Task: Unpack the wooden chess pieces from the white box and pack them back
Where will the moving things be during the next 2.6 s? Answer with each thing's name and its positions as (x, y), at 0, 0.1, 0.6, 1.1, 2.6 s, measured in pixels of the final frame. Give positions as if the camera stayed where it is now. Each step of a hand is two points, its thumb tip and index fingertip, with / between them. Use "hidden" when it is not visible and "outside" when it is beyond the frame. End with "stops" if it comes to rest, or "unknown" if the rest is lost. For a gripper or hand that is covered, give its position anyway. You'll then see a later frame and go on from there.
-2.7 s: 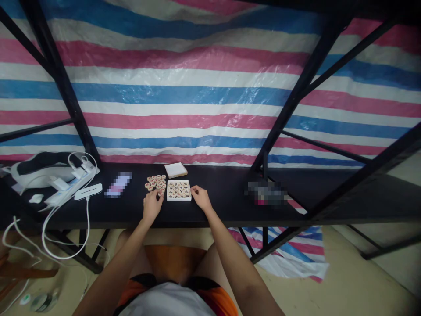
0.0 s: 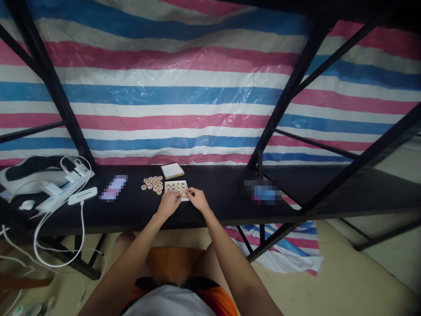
round wooden chess piece: (159, 191) (159, 191) (159, 191) (159, 193) (169, 196)
left hand: (180, 198)/(183, 199) (180, 199)/(183, 199) (155, 197)/(157, 192) (158, 199)/(160, 193) (166, 193)/(169, 190)

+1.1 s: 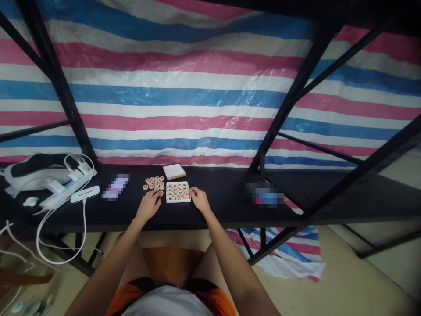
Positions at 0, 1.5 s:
round wooden chess piece: (160, 193) (171, 197)
left hand: (160, 199)/(162, 194) (167, 194)/(170, 191)

